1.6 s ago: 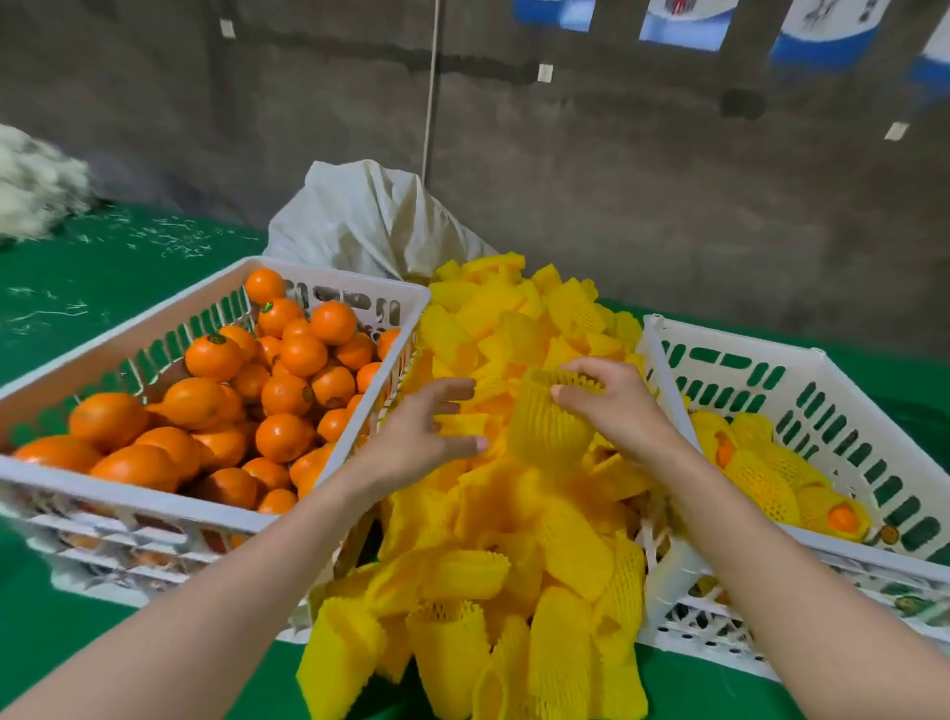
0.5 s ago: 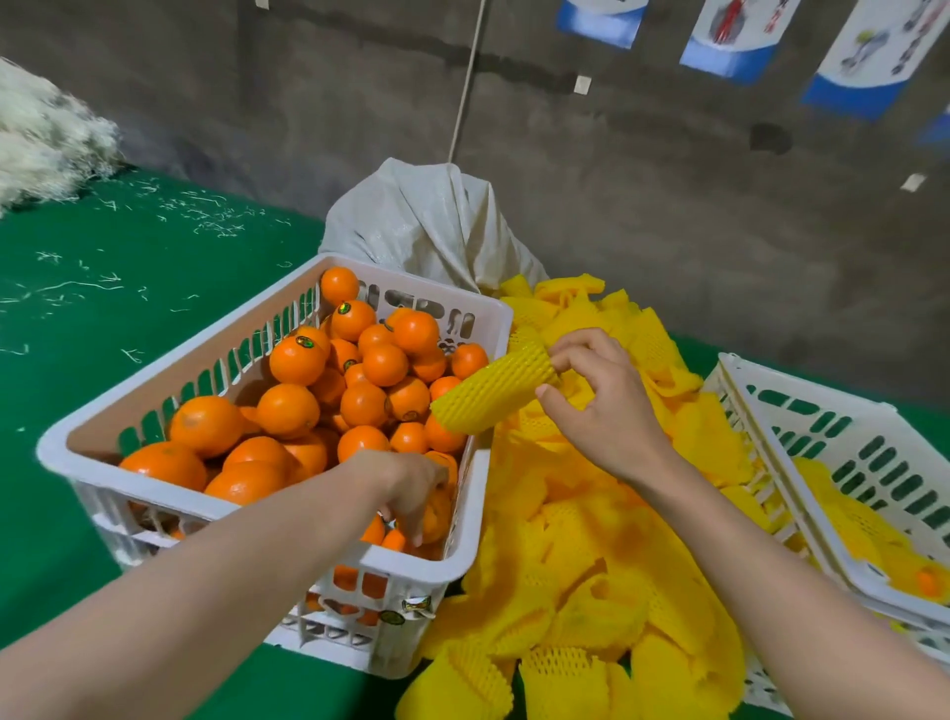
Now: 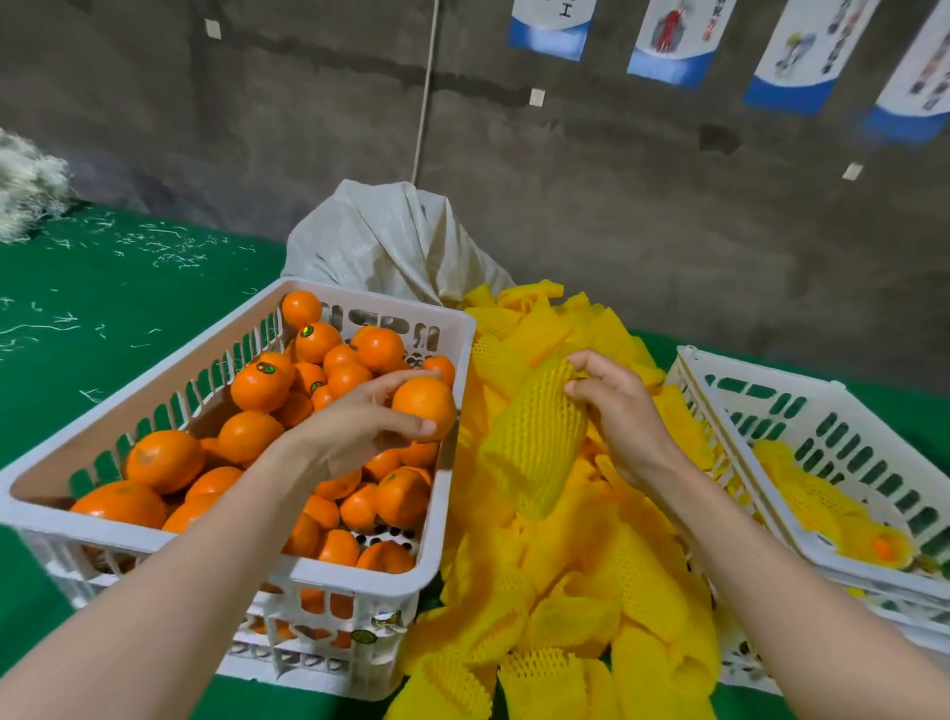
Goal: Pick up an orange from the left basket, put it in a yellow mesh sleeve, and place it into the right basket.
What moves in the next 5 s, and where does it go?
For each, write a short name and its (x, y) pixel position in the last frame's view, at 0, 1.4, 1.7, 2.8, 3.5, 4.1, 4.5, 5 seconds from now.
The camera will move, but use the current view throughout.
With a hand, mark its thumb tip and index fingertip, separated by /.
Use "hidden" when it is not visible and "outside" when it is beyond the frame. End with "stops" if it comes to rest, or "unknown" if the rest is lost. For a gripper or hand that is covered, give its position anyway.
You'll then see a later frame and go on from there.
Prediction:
yellow mesh sleeve: (534, 435) (628, 470) (575, 450) (590, 453) (582, 453) (563, 469) (573, 474) (805, 417)
orange: (425, 407) (603, 441) (605, 436) (620, 455) (618, 467) (607, 485) (629, 489) (879, 433)
left hand: (441, 431)/(446, 375) (648, 464)/(621, 400) (613, 402)/(601, 374) (592, 394)/(599, 449) (584, 403)/(581, 438) (621, 419)/(615, 439) (600, 400)/(607, 438) (794, 475)/(796, 468)
right hand: (560, 384)/(550, 379) (637, 415)/(627, 412) (653, 405)/(637, 404) (657, 394)/(583, 414) (630, 416)/(606, 426) (629, 433)/(624, 410) (613, 487)/(629, 439) (828, 438)/(859, 403)

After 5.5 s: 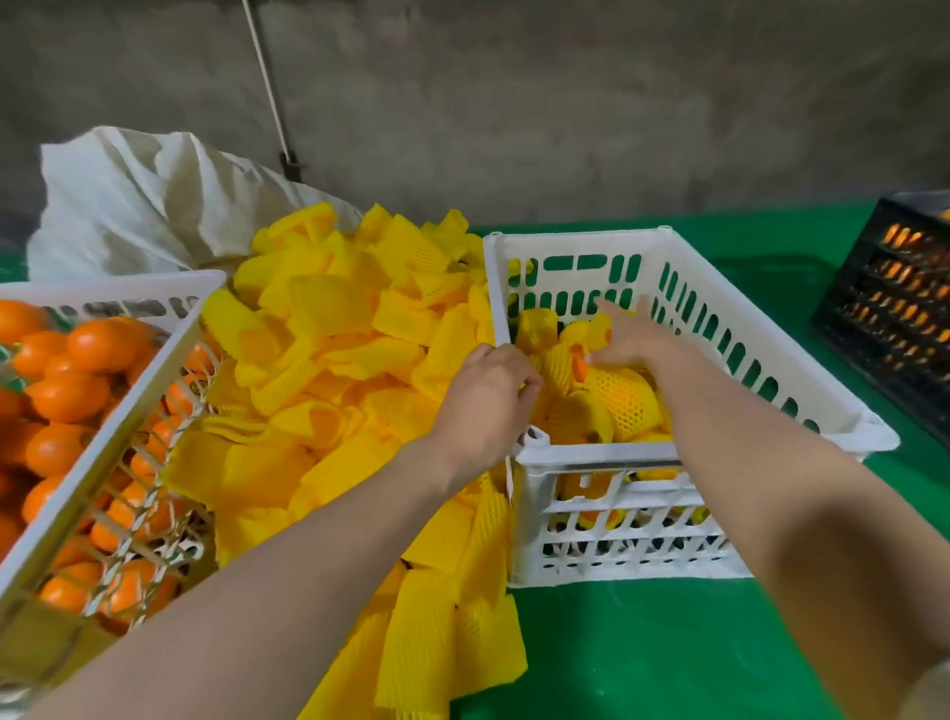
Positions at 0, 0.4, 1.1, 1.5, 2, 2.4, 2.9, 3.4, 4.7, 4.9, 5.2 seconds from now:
orange: (597, 338) (615, 331) (615, 331) hidden hidden hidden hidden hidden hidden hidden hidden
yellow mesh sleeve: hidden hidden (292, 473) (125, 470) outside outside (79, 505) (212, 463) (154, 455) (189, 445) (230, 425)
orange: outside outside outside outside outside outside (4, 391) (133, 447) (89, 467) (136, 455) (201, 431)
left hand: (528, 372)/(533, 378) (347, 370)/(361, 360) (183, 462)/(191, 422) (124, 444)/(110, 421) outside outside/(4, 409) (50, 381)/(99, 351) (97, 378)/(161, 359) (75, 380)/(127, 386) (78, 375)/(171, 412) (110, 370)/(185, 398)
right hand: (584, 359)/(598, 298) (460, 294)/(458, 280) (279, 426)/(278, 410) (106, 457)/(108, 434) outside (19, 393)/outside (62, 422)/(43, 426) (212, 381)/(203, 389) unknown

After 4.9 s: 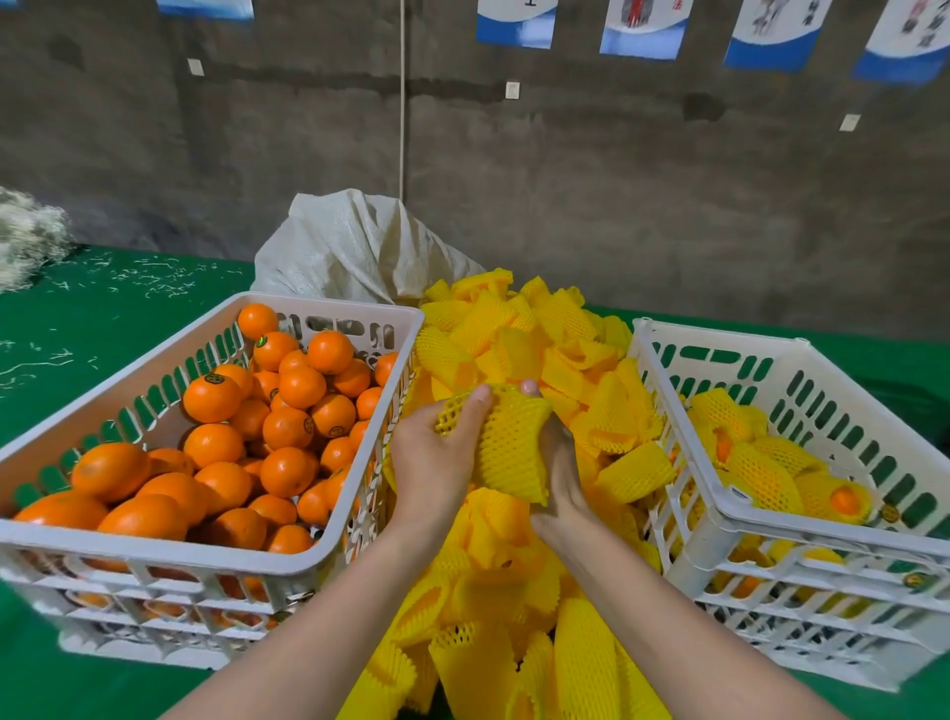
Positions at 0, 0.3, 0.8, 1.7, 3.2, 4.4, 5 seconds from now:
yellow mesh sleeve: (508, 442) (512, 434) (500, 444) (563, 463) hidden hidden hidden
orange: (500, 441) (514, 434) (499, 457) (578, 471) hidden hidden hidden
yellow mesh sleeve: hidden hidden hidden hidden hidden (500, 412) (471, 401)
orange: (319, 502) (319, 502) (319, 502) (319, 502) (319, 502) (319, 502) (323, 415)
left hand: (478, 379)/(485, 416) (457, 378)/(487, 408) (472, 391)/(478, 419) (571, 421)/(578, 421) (715, 452)/(726, 460) (336, 384)/(341, 375) unknown
right hand: (501, 432)/(523, 419) (526, 394)/(499, 389) (517, 393)/(495, 411) (563, 466)/(579, 413) (677, 348)/(674, 335) (529, 447)/(514, 431) (473, 386)/(491, 356)

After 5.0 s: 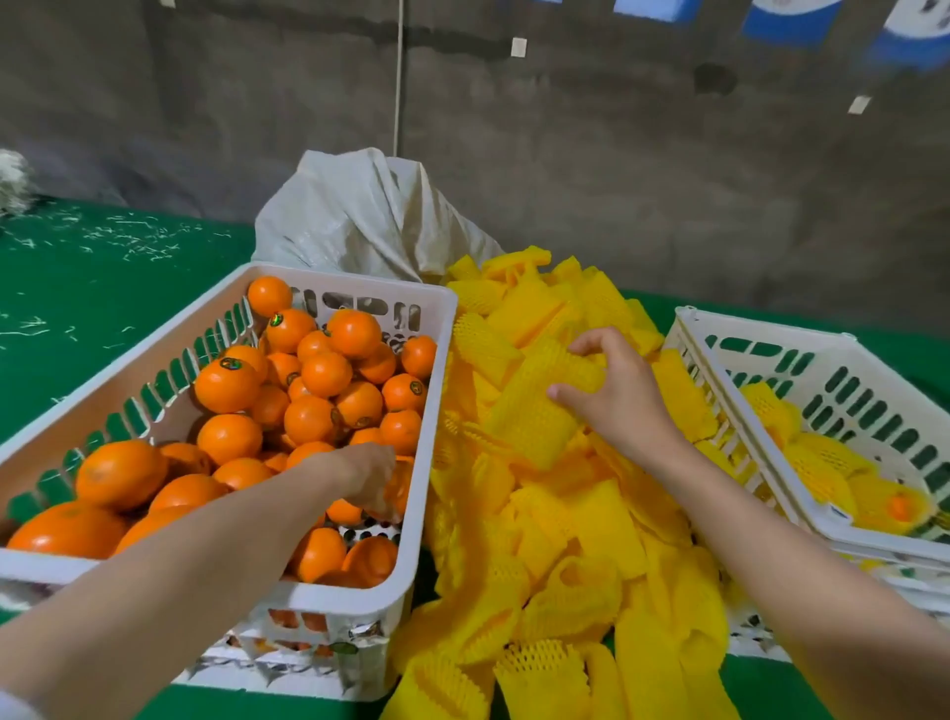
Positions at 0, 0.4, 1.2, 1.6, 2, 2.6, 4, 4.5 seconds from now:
yellow mesh sleeve: (543, 402) (565, 408) (622, 532) (668, 519) (601, 501) (628, 491) (627, 490) (630, 478)
orange: (382, 409) (380, 354) (569, 420) (601, 459) (601, 477) (623, 487) stops
right hand: (546, 385)/(567, 352) (560, 399)/(564, 386) (597, 458)/(590, 454) (649, 440)/(652, 440) (644, 471)/(642, 465) (668, 441)/(666, 450) (661, 450)/(599, 442) (666, 441)/(631, 433)

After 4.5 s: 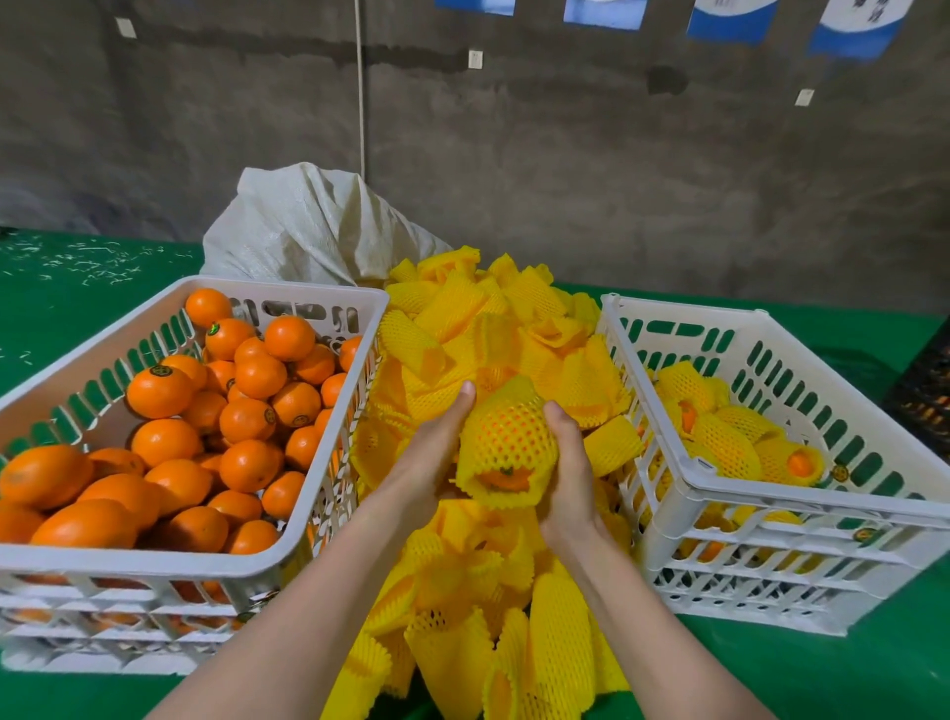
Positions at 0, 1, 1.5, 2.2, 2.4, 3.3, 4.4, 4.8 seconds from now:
yellow mesh sleeve: (506, 444) (756, 403) (748, 462) hidden hidden hidden hidden hidden
orange: (506, 453) (762, 401) (751, 466) hidden hidden hidden hidden hidden
yellow mesh sleeve: hidden hidden hidden (518, 537) (496, 493) (472, 460) (469, 483) (468, 486)
small round dark sticker: hidden hidden hidden hidden hidden (476, 434) (474, 471) (491, 420)
left hand: (474, 383)/(490, 421) (672, 398)/(684, 392) (705, 439)/(709, 447) (424, 393)/(440, 391) (389, 421)/(400, 413) (457, 428)/(454, 450) (461, 443)/(430, 452) (483, 440)/(479, 428)
right hand: (527, 406)/(506, 404) (718, 401)/(759, 363) (728, 495)/(731, 497) (507, 591)/(492, 532) (501, 480)/(506, 459) (472, 441)/(471, 416) (484, 469)/(487, 463) (490, 436)/(493, 423)

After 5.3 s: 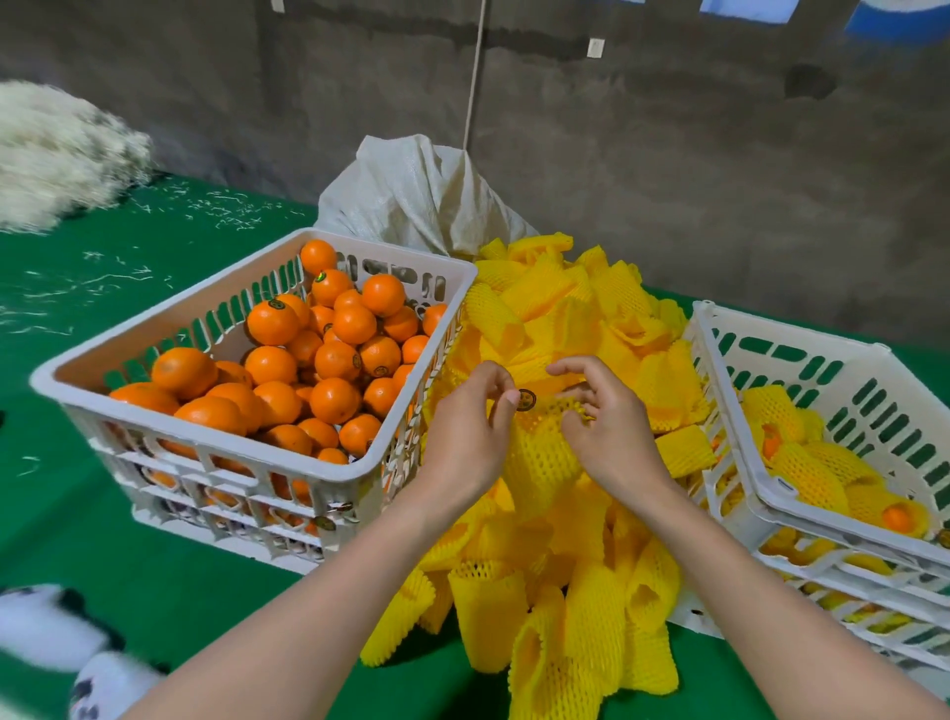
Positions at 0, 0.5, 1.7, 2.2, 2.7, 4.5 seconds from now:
yellow mesh sleeve: (543, 453) (472, 451) (484, 438) (406, 375) (347, 389) (562, 395)
orange: (209, 416) (209, 416) (209, 416) (209, 416) (231, 413) (568, 389)
small round dark sticker: (524, 399) (314, 507) stops
left hand: (519, 384)/(519, 394) (298, 516)/(319, 518) (484, 388)/(467, 398) (315, 363)/(314, 358) (257, 400)/(240, 394) unknown
right hand: (565, 410)/(545, 374) (458, 393)/(437, 381) (501, 370)/(490, 386) (427, 342)/(430, 345) (364, 339)/(364, 335) (619, 335)/(616, 356)

